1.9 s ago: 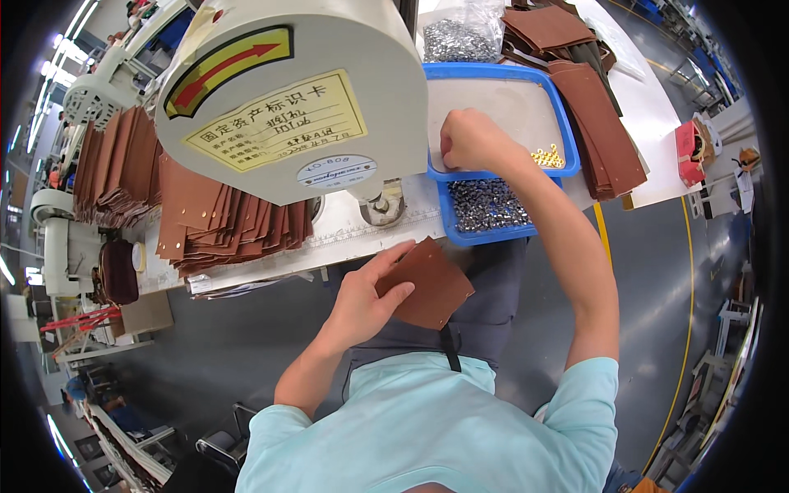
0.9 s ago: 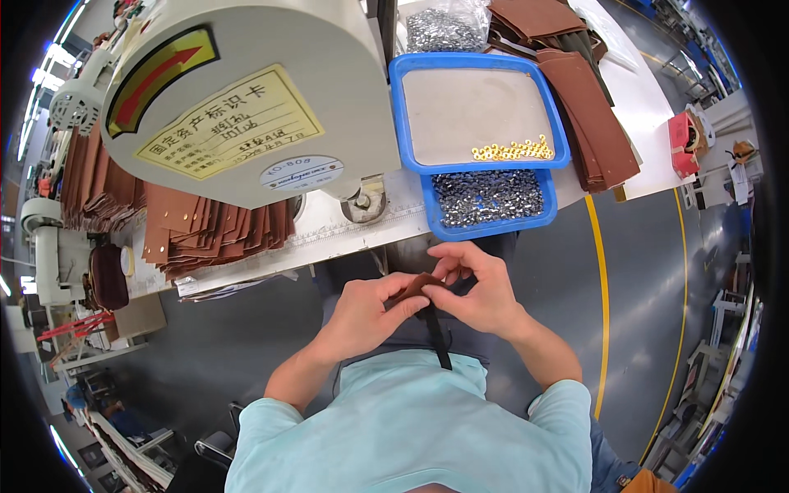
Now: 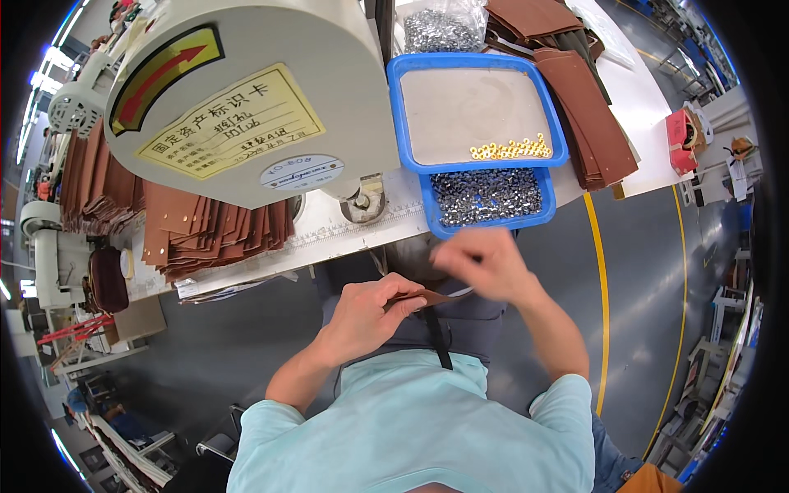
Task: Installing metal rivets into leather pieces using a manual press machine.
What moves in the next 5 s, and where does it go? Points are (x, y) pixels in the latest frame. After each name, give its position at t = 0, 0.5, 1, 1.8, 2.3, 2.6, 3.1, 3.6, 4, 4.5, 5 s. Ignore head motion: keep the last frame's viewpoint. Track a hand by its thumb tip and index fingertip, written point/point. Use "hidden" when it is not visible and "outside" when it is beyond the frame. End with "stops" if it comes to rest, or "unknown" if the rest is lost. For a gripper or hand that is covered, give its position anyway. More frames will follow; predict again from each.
brown leather piece: (422, 297) (434, 286) (420, 294) (428, 318) (414, 320) (423, 312) (295, 286) (155, 206) stops
brown leather piece: (588, 115) (588, 115) (588, 115) (588, 115) (588, 115) (588, 115) (588, 115) (588, 115) (588, 115) (605, 113) (458, 285)
left hand: (420, 305)/(421, 288) (409, 316)/(413, 314) (411, 325)/(413, 320) (417, 321)/(420, 315) (431, 326)/(426, 303) (437, 332)/(434, 299) (259, 307)/(258, 293) (113, 183)/(108, 185) (367, 301)/(364, 293) (425, 310)/(423, 298) (437, 266)/(445, 238)
right hand: (443, 259)/(442, 250) (445, 197)/(446, 191) (438, 294)/(434, 289) (431, 329)/(431, 311) (428, 324)/(430, 311) (436, 309)/(438, 301) (423, 303)/(419, 275) (455, 292)/(452, 279) (587, 129)/(610, 106) (598, 128)/(617, 108) (483, 303)/(476, 281)

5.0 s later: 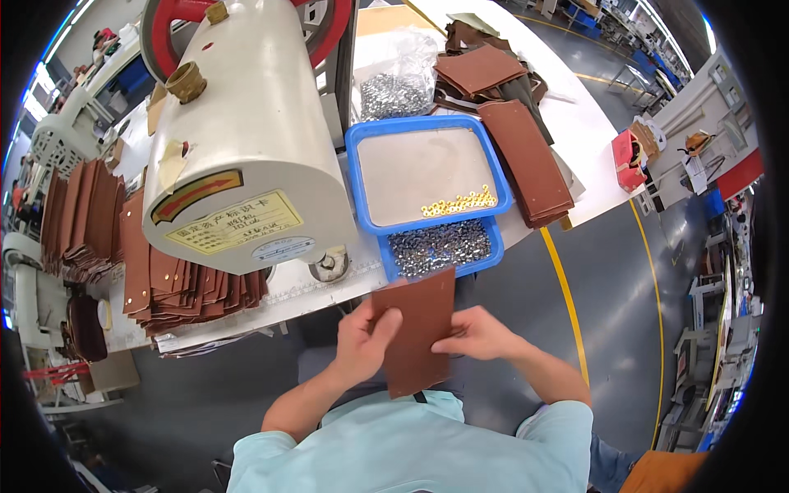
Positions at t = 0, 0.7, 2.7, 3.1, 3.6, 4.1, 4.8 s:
brown leather piece: (415, 330) (382, 329) (393, 339) (371, 332) (369, 346) (390, 351) (390, 348)
left hand: (397, 316)/(401, 291) (354, 303)/(372, 304) (387, 338)/(389, 328) (389, 350)/(387, 344) (392, 358)/(390, 353) (395, 358)/(391, 349) (404, 360)/(400, 328)
right hand: (444, 343)/(435, 324) (421, 203)/(422, 201) (413, 262)/(413, 256) (408, 291)/(407, 289) (403, 345)/(395, 341) (401, 363)/(398, 344) (402, 352)/(401, 339)

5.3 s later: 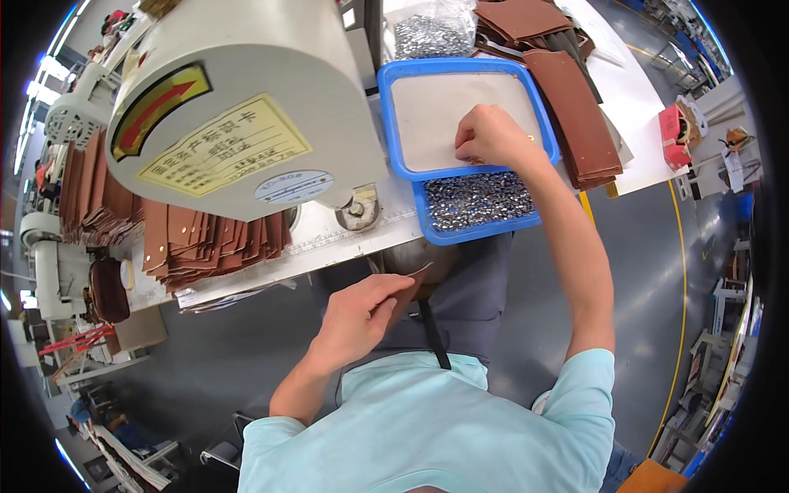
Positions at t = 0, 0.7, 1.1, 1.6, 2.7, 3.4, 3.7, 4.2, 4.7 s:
brown leather piece: (404, 292) (416, 311) (408, 317) (427, 282) (424, 298) (427, 310) (431, 325) stops
left hand: (394, 301)/(409, 277) (397, 296)/(413, 275) (409, 304)/(420, 285) (417, 308)/(418, 302) (407, 322)/(411, 322) (414, 331)/(420, 323) (415, 330)/(421, 324) (416, 331)/(416, 318) (419, 335)/(423, 315)
right hand: (464, 151)/(464, 144) (428, 288)/(423, 279) (426, 298)/(425, 287) (453, 220)/(452, 211) (454, 209)/(456, 206) (441, 310)/(434, 304) (444, 319)/(434, 315) (444, 324)/(433, 316) (439, 334)/(434, 316)

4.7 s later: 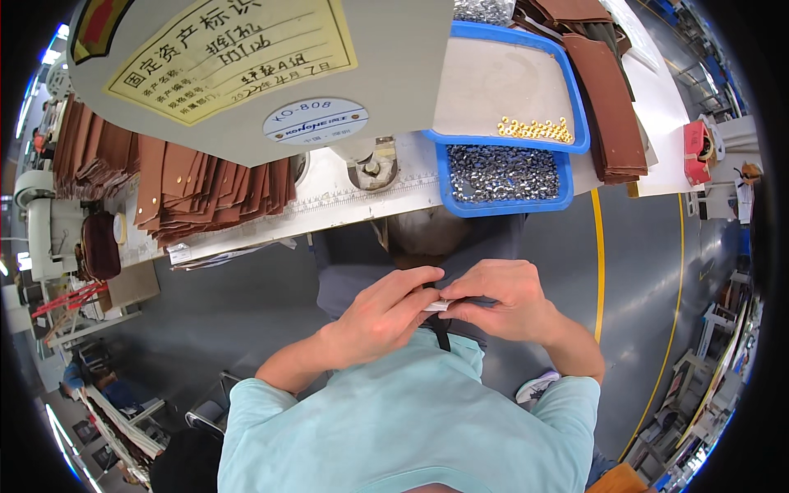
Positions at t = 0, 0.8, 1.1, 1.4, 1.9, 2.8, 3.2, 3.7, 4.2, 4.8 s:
brown leather piece: (436, 306) (436, 291) (430, 279) (439, 273) (447, 263) (438, 257) (435, 281) (453, 268) (435, 279) (438, 295)
left hand: (426, 311)/(434, 291) (443, 306)/(445, 279) (382, 258)/(384, 246) (366, 289)/(371, 272) (428, 266)/(431, 253) (422, 231)/(433, 212) (439, 248)/(452, 224) (438, 264)/(443, 248) (427, 295)/(435, 290) (435, 301)/(437, 297)
right hand: (448, 313)/(447, 294) (441, 302)/(446, 273) (481, 299)/(478, 259) (495, 261)/(494, 257) (514, 130)/(512, 118) (514, 146)/(515, 140) (459, 244)/(461, 239) (477, 209)/(480, 200) (468, 188)/(467, 182) (457, 292)/(451, 281)

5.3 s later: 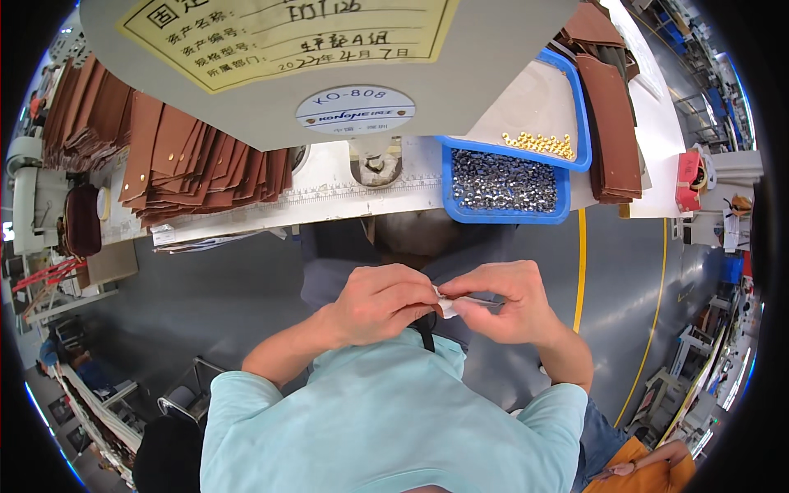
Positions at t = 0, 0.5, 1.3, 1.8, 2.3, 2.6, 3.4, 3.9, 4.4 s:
brown leather piece: (441, 302) (441, 291) (434, 289) (439, 271) (402, 258) (414, 275) (431, 280) (434, 269) (426, 277)
left hand: (429, 303)/(430, 298) (438, 301)/(442, 278) (439, 307)/(442, 274) (424, 280)/(423, 256) (385, 264)/(394, 239) (405, 275)/(410, 226) (419, 289)/(423, 274) (407, 292)/(415, 289) (411, 316)/(414, 316)
right hand: (454, 306)/(449, 291) (445, 299)/(447, 278) (453, 281)/(459, 288) (505, 139)/(510, 127) (506, 140)/(503, 135) (447, 269)/(449, 259) (468, 234)/(464, 219) (478, 177)/(477, 172) (448, 302)/(439, 299)

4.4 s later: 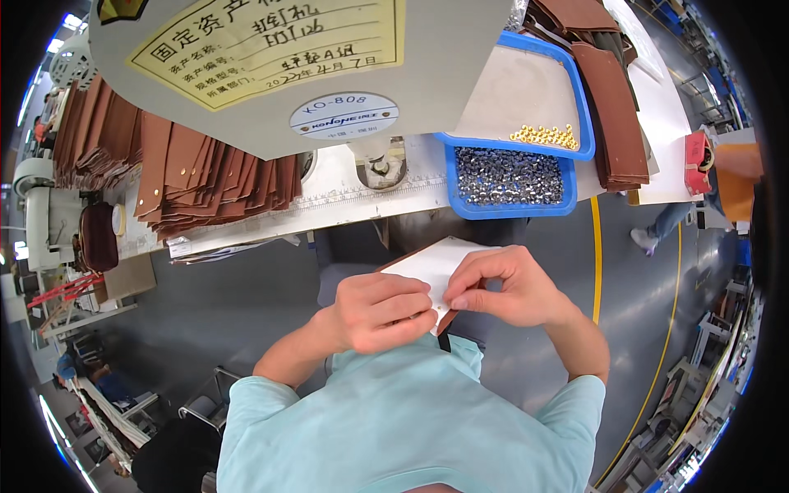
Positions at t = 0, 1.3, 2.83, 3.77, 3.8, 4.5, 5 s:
brown leather piece: (435, 274) (426, 268) (412, 284) (432, 298) (433, 297) (393, 279) (165, 124)
left hand: (423, 313)/(424, 312) (422, 311)/(427, 312) (421, 307)/(429, 302) (425, 300)/(433, 290) (426, 302)/(433, 291) (370, 285)/(369, 258) (125, 87)/(136, 81)
right hand: (458, 297)/(449, 294) (448, 308)/(441, 305) (440, 292)/(436, 293) (433, 304)/(434, 285) (433, 303)/(433, 285) (417, 285)/(420, 259) (434, 275)/(429, 250)

